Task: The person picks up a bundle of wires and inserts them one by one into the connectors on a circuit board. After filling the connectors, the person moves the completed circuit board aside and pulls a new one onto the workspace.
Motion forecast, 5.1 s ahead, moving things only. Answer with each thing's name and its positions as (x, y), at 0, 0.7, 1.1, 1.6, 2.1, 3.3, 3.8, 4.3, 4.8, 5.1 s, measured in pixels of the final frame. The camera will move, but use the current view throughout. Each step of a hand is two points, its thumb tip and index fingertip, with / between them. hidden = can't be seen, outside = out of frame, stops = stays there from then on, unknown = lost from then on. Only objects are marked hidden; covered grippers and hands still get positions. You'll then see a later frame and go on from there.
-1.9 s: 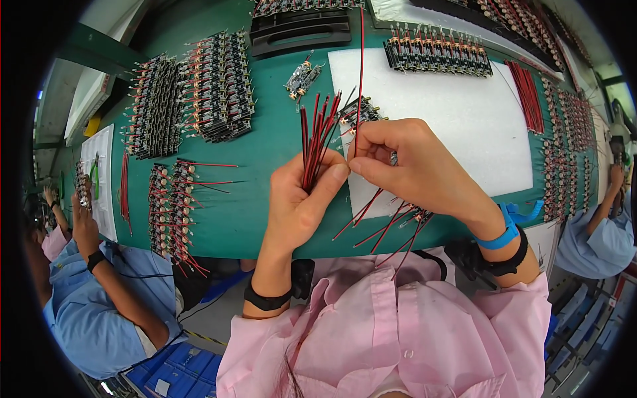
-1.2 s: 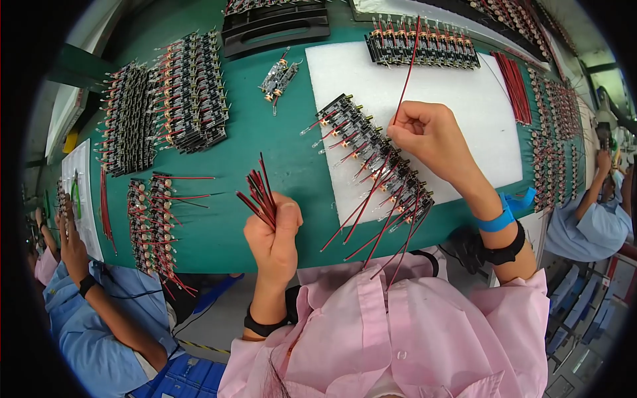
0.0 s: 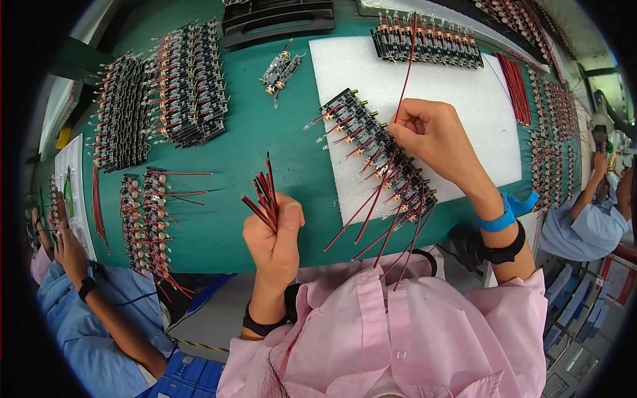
bundle of red and black wires: (268, 205) (265, 205) (251, 207) (194, 181) (189, 159) (257, 110) (267, 122) (250, 173) (276, 141) (272, 150)
single red wire: (409, 69) (390, 70) (411, 89) (338, 180) (336, 197) stops
single red wire: hidden hidden hidden hidden hidden (349, 21) (348, 27) (387, 53) (328, 48) (331, 53)
left hand: (289, 202)/(292, 221) (286, 202)/(289, 221) (274, 200)/(279, 222) (221, 180)/(251, 191) (183, 140)/(212, 124) (310, 134)/(314, 134) (310, 145)/(314, 147) (277, 176)/(282, 178) (304, 164)/(304, 167) (311, 170)/(311, 172)
right hand: (397, 127)/(405, 132) (394, 130)/(403, 128) (396, 131)/(400, 127) (403, 140)/(396, 137) (345, 107)/(352, 104) (320, 112)/(326, 117) (324, 134)/(335, 137) (355, 127)/(363, 132) (317, 154)/(328, 155) (325, 161)/(334, 162)

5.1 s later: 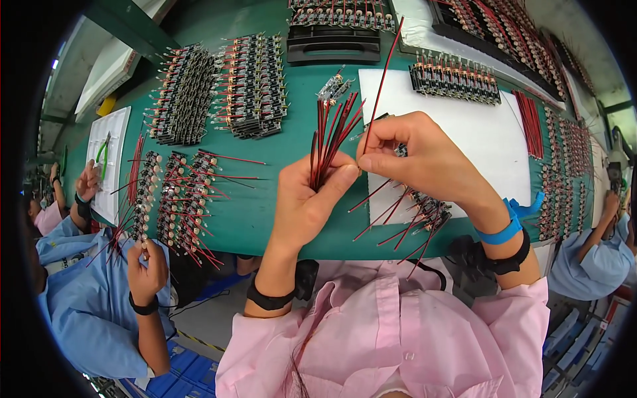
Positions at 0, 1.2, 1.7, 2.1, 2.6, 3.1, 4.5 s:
bundle of red and black wires: (325, 149) (292, 198) (291, 199) (289, 199) (287, 199) (288, 198) hidden
single red wire: (381, 83) (433, 89) (431, 89) (431, 87) (420, 85) (425, 91) (440, 101)
left hand: (355, 170)/(354, 172) (317, 193)/(309, 217) (317, 193)/(309, 218) unknown
right hand: (367, 164)/(373, 166) (414, 136)/(423, 142) (415, 137)/(424, 143) (414, 136)/(424, 142) (414, 136)/(422, 141) (413, 138)/(421, 142) (416, 137)/(420, 137)

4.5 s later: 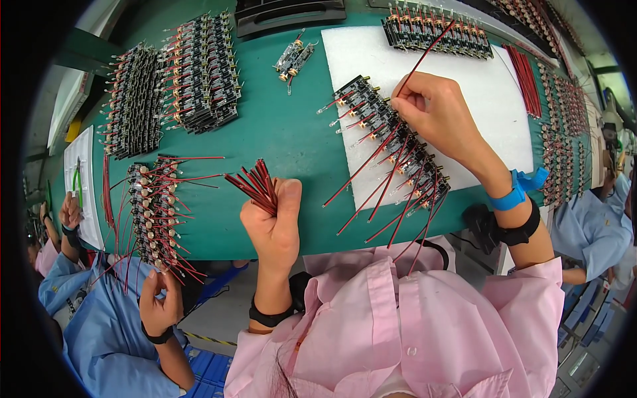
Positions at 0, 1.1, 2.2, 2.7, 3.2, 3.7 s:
bundle of red and black wires: hidden (266, 189) (223, 98) (243, 76) (256, 88) (256, 95)
single red wire: (423, 57) (420, 65) (342, 168) stops
single red wire: hidden hidden hidden outside outside (338, 12)
right hand: (399, 101)/(403, 101) (398, 104)/(400, 100) (289, 109)/(302, 104) (322, 76)/(327, 94) (314, 89)/(321, 95) (320, 102)/(333, 108)

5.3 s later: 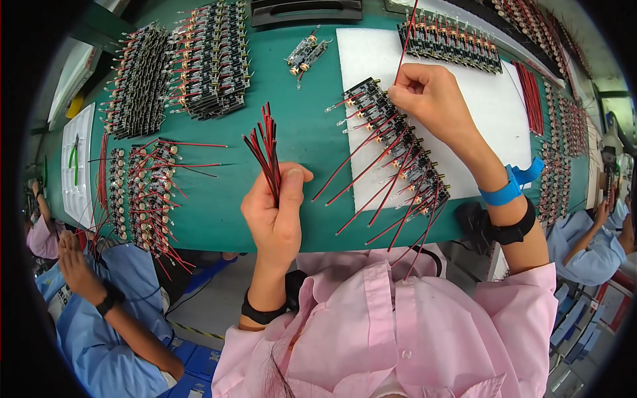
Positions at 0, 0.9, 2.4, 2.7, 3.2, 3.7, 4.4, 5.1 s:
bundle of red and black wires: (270, 161) hidden (211, 99) (223, 104) (208, 103) (201, 93) (192, 126) (216, 92)
single red wire: (407, 40) (417, 46) (326, 158) stops
single red wire: hidden hidden hidden (226, 70) (247, 55) (230, 89) (251, 24) (235, 38)
right hand: (395, 91)/(408, 97) (396, 94)/(406, 97) (283, 103)/(291, 105) (299, 115)/(310, 123) (305, 114)/(318, 123) (302, 121)/(315, 130) (309, 97)/(323, 104) (313, 119)/(330, 119)

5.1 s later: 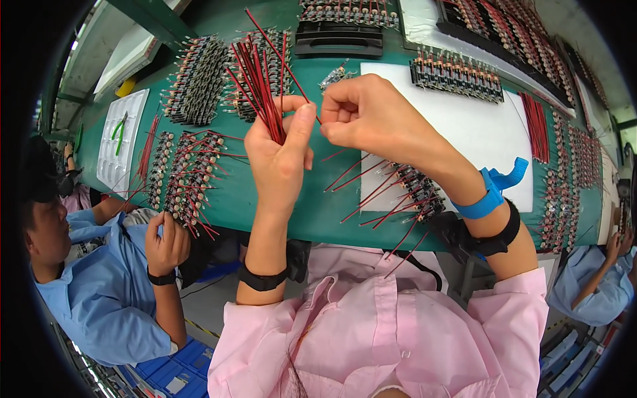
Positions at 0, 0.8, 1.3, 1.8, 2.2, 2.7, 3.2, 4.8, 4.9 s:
bundle of red and black wires: (267, 99) (293, 100) (232, 141) (258, 166) (241, 173) (300, 141) (315, 155) (288, 199) (288, 199)
single red wire: (284, 65) (359, 47) (357, 44) (359, 49) (356, 45) (337, 40) (364, 58) (407, 61) (406, 61)
left hand: (309, 108)/(308, 110) (323, 114)/(338, 122) (269, 125)/(283, 152) (286, 160)/(286, 186) (273, 160)/(279, 179) (322, 148)/(324, 136) (328, 148)/(329, 148) (306, 182)/(309, 190) (306, 182)/(308, 191)
right hand: (333, 128)/(345, 130) (348, 109)/(357, 115) (347, 107)/(355, 113) (350, 112)/(358, 117) (346, 116)/(354, 120) (335, 130)/(341, 130) (341, 145)/(342, 140) (400, 111)/(407, 115) (399, 110)/(406, 115)

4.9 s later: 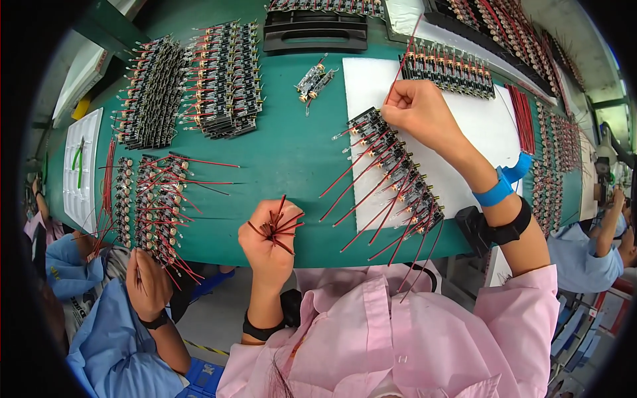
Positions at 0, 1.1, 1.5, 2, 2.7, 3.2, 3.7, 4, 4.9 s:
bundle of red and black wires: (274, 228) (275, 227) (264, 218) (250, 202) (235, 204) (232, 204) (229, 203) (227, 202) (231, 198)
circuit board strip with red leads: (399, 167) (399, 167) (399, 167) (399, 167) (389, 155) (408, 147) (590, 214) (577, 220) (557, 194)
single red wire: (366, 196) (366, 196) (366, 196) (366, 196) (366, 196) (386, 195) hidden hidden hidden
single red wire: (353, 185) (353, 185) (353, 185) (353, 185) (353, 185) (373, 183) hidden hidden hidden
single red wire: (404, 59) (415, 76) (375, 93) (349, 138) (349, 138) (354, 136) hidden hidden hidden
left hand: (292, 207)/(295, 215) (292, 205)/(297, 214) (284, 201)/(289, 210) (262, 203)/(270, 212) (266, 193)/(272, 204) unknown
right hand: (387, 111)/(394, 115) (388, 115)/(392, 115) (386, 118)/(388, 114) (409, 121)/(410, 116) (434, 218)/(425, 224) (454, 209)/(451, 219) (587, 262)/(582, 265) (577, 256)/(574, 258) (558, 229)/(555, 230)

